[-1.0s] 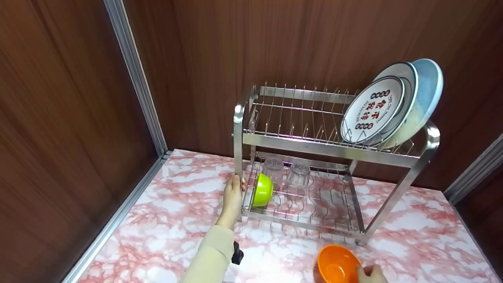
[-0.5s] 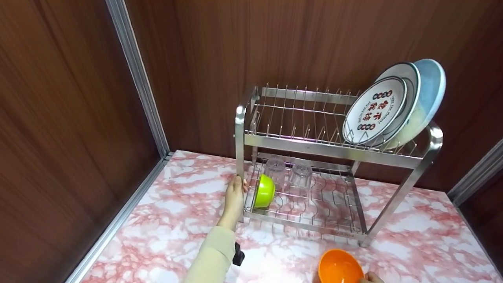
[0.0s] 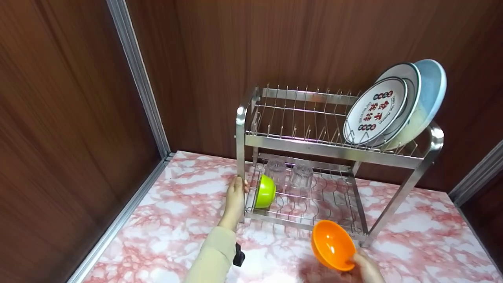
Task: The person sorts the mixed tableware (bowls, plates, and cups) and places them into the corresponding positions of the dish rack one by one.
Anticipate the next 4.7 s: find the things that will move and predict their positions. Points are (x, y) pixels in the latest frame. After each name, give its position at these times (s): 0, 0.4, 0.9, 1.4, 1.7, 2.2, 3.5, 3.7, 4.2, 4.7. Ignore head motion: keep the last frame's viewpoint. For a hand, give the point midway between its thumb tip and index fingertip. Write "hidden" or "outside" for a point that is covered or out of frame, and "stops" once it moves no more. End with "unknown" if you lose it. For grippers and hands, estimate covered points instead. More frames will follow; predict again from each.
orange plastic bowl: (333, 245) (314, 226) (292, 199) (283, 193) (282, 193) stops
right hand: (342, 247) (331, 230) (301, 204) (286, 196) (283, 195) (280, 196) (281, 194) (282, 196) (297, 202) unknown

